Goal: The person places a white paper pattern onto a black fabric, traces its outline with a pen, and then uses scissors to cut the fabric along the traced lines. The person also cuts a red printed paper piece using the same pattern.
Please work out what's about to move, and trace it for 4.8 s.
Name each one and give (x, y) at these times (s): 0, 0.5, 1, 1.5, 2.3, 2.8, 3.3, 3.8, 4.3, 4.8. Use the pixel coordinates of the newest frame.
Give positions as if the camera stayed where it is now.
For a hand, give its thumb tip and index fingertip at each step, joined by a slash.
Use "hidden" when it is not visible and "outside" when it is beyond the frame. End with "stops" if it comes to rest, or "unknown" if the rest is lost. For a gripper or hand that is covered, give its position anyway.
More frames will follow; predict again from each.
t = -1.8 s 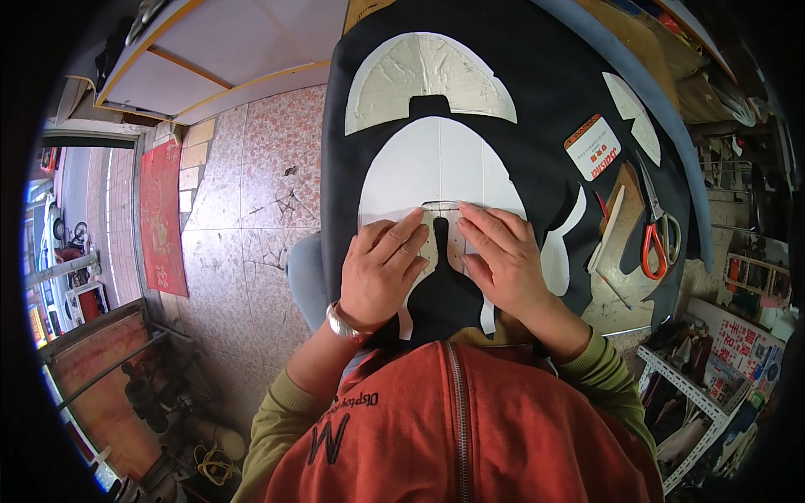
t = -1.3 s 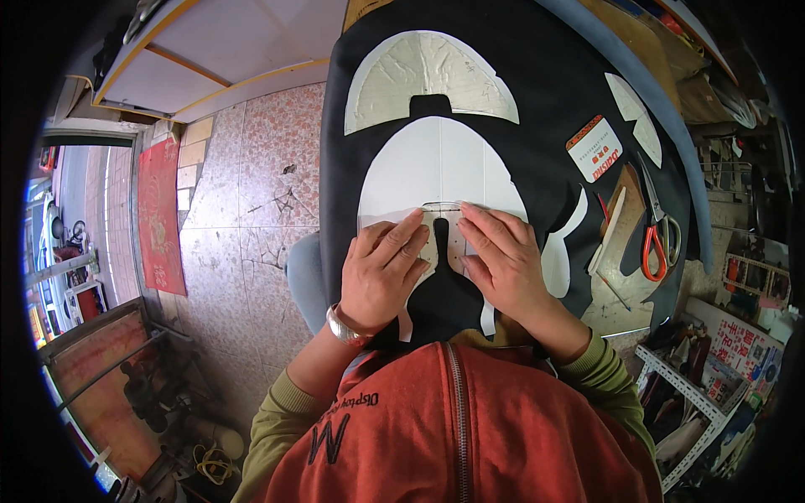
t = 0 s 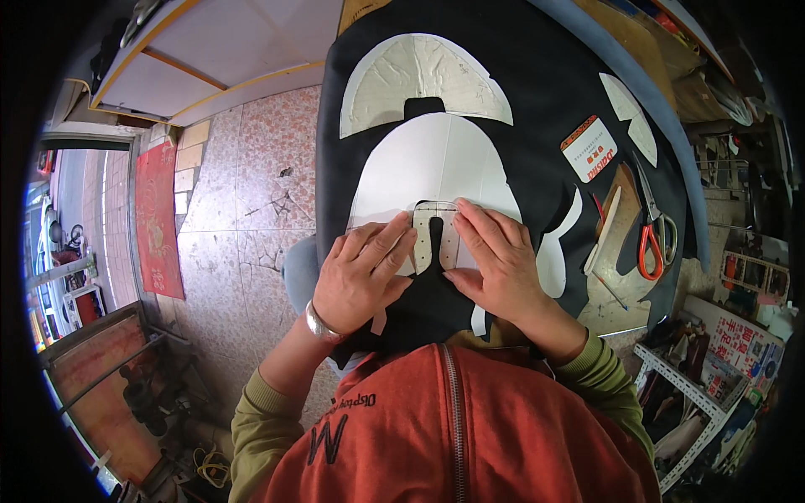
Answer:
left hand: (397, 280)/(411, 234) (400, 283)/(418, 244) (409, 273)/(415, 242) (409, 270)/(415, 238) (410, 272)/(403, 255) (411, 266)/(408, 263) (421, 259)/(411, 249) (421, 262)/(412, 249) (421, 261)/(421, 245) (419, 259)/(428, 229)
right hand: (454, 273)/(459, 216) (453, 270)/(460, 211) (454, 238)/(463, 205) (448, 228)/(458, 205) (449, 204)/(446, 189) (447, 206)/(445, 191) (447, 204)/(447, 194) (451, 204)/(454, 194) (445, 203)/(449, 196) (448, 198)/(453, 198)

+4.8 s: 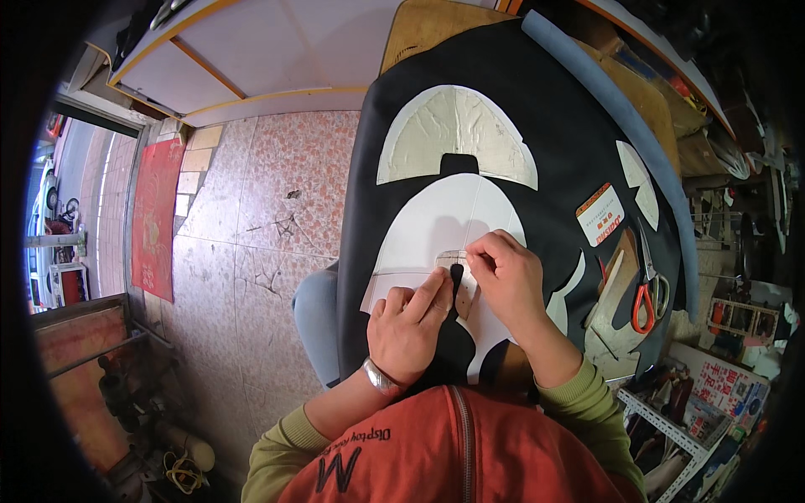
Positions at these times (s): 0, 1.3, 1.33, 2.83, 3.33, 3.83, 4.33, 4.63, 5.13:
left hand: (436, 307)/(448, 280) (447, 316)/(452, 275) (445, 314)/(451, 275) (453, 304)/(473, 273) (451, 307)/(466, 278) (444, 310)/(470, 282) (448, 308)/(469, 277) (440, 301)/(459, 270) (441, 298)/(461, 269)
right hand: (470, 252)/(475, 253) (472, 252)/(476, 251) (472, 252)/(476, 251) (514, 261)/(506, 234) (512, 264)/(505, 236) (511, 266)/(505, 238) (513, 264)/(506, 238) (512, 262)/(507, 236) (512, 252)/(503, 228)

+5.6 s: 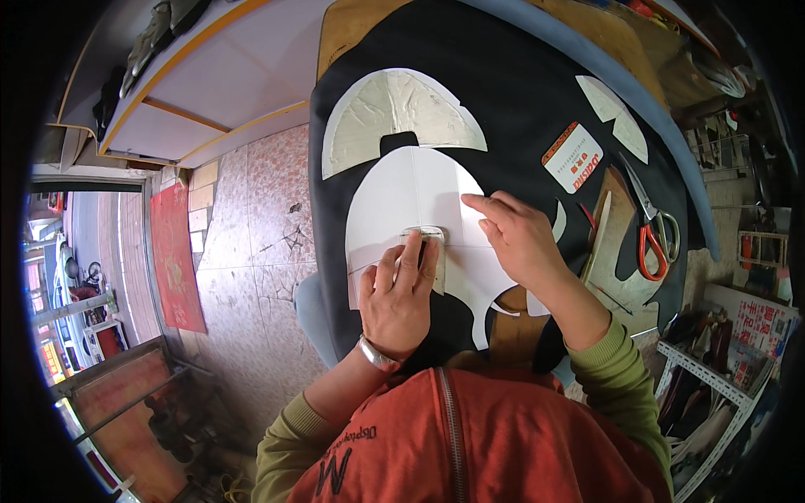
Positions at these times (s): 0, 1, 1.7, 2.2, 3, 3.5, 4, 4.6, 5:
left hand: (416, 274)/(430, 244) (414, 268)/(435, 241) (434, 279)/(436, 239) (431, 278)/(434, 238) (449, 288)/(431, 235) (431, 282)/(431, 233) (436, 279)/(432, 233) stops
right hand: (481, 223)/(468, 200) (486, 223)/(473, 195) (485, 223)/(476, 189) (488, 274)/(482, 241) (489, 271)/(480, 240) (491, 272)/(480, 242) (494, 268)/(481, 238) stops

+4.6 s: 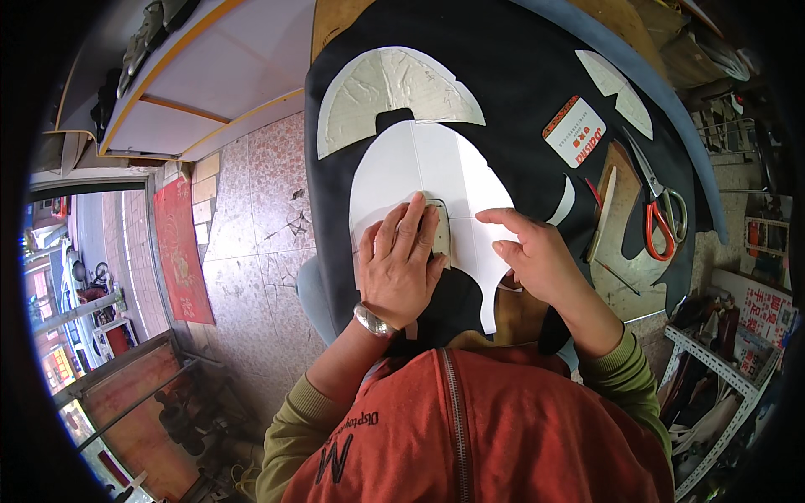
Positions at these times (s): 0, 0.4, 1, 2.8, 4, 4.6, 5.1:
small U-shaped eyelet pattern piece: (435, 223) (435, 222) (434, 223) (433, 218) (434, 283) (452, 336) (454, 327)
left hand: (437, 258)/(432, 209) (437, 255)/(431, 207) (421, 235)/(431, 201) (183, 455)/(163, 455) (419, 250)/(437, 230) (422, 290)/(420, 292) (416, 323)/(409, 321)
right hand: (497, 248)/(483, 217) (495, 242)/(480, 213) (496, 238)/(481, 210) (507, 235)/(514, 194) (453, 271)/(454, 278) (456, 313)/(453, 322) (469, 327)/(459, 322)

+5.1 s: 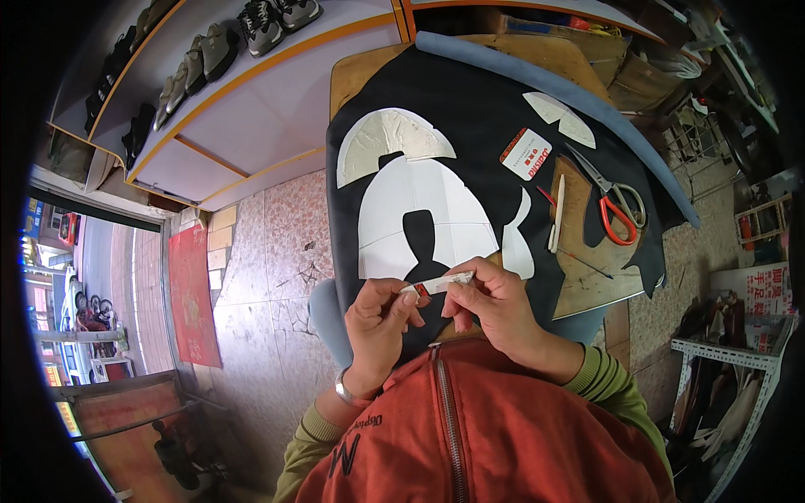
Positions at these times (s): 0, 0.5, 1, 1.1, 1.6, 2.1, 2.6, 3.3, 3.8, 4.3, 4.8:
large white paper shoe pattern: (418, 207) (418, 207) (418, 207) (418, 207) (418, 207) (418, 207) (418, 207) (418, 207) (418, 207) (423, 212) (421, 172)
small U-shaped eyelet pattern piece: (438, 284) (432, 283) (449, 281) (452, 276) (564, 187) (599, 175) stops
semicircular taped paper pattern: (391, 135) (391, 135) (391, 135) (391, 135) (391, 135) (389, 136) (387, 126) (428, 210) (420, 231) (546, 148) (546, 145)
cream-colored pen: (557, 213) (557, 213) (557, 213) (557, 213) (557, 213) (557, 213) (557, 212) (554, 221) (521, 258) (566, 221) (527, 195)
left hand: (410, 289)/(404, 289) (409, 288)/(407, 286) (437, 272)/(436, 258) (438, 268)/(435, 252) (376, 195)/(353, 169) (361, 182)/(336, 157) (348, 147)/(334, 130) (374, 231)/(370, 206) (400, 251)/(407, 235) (387, 211)/(365, 179) (364, 181)/(377, 156)
right hand: (449, 284)/(442, 285) (458, 275)/(442, 271) (461, 275)/(451, 267) (466, 268)/(454, 259) (579, 190)/(573, 185) (562, 212)/(574, 185) (571, 224)/(562, 204) (524, 214)/(528, 192) (481, 249)/(494, 229) (545, 195)/(571, 171) (483, 191)/(497, 172)

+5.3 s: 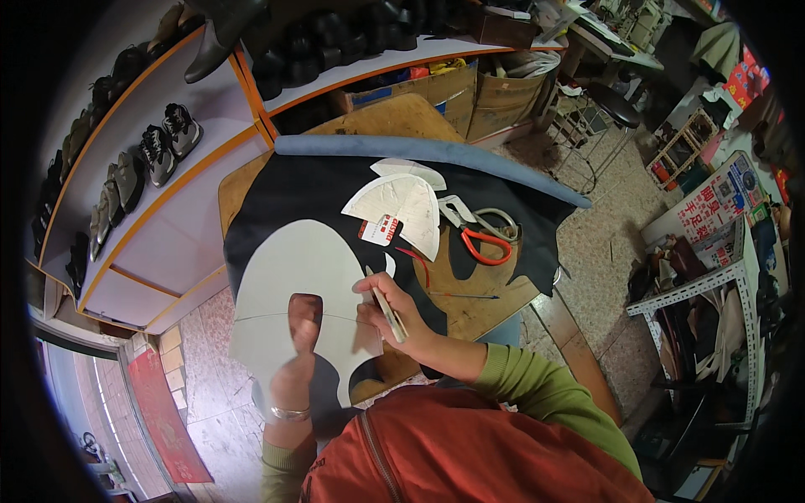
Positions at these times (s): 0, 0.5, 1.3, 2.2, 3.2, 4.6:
large white paper shoe pattern: (304, 289) (296, 314) (280, 316) (276, 343) (281, 343) (271, 338)
cream-colored pen: (385, 306) (417, 295) (419, 283) stops
scissors with red and gray handles: (469, 226) (469, 226) (502, 257) (337, 378) (342, 379) (332, 372)
left hand: (298, 312)/(304, 298) (297, 320)/(299, 323) (291, 322)/(293, 322) (287, 355)/(287, 345) (292, 353)/(288, 350) (272, 346)/(268, 340)
right hand: (358, 312)/(357, 295) (413, 291)/(408, 275) (523, 288)/(515, 254) (366, 406)/(338, 393) (370, 410)/(340, 393) (359, 404)/(336, 390)

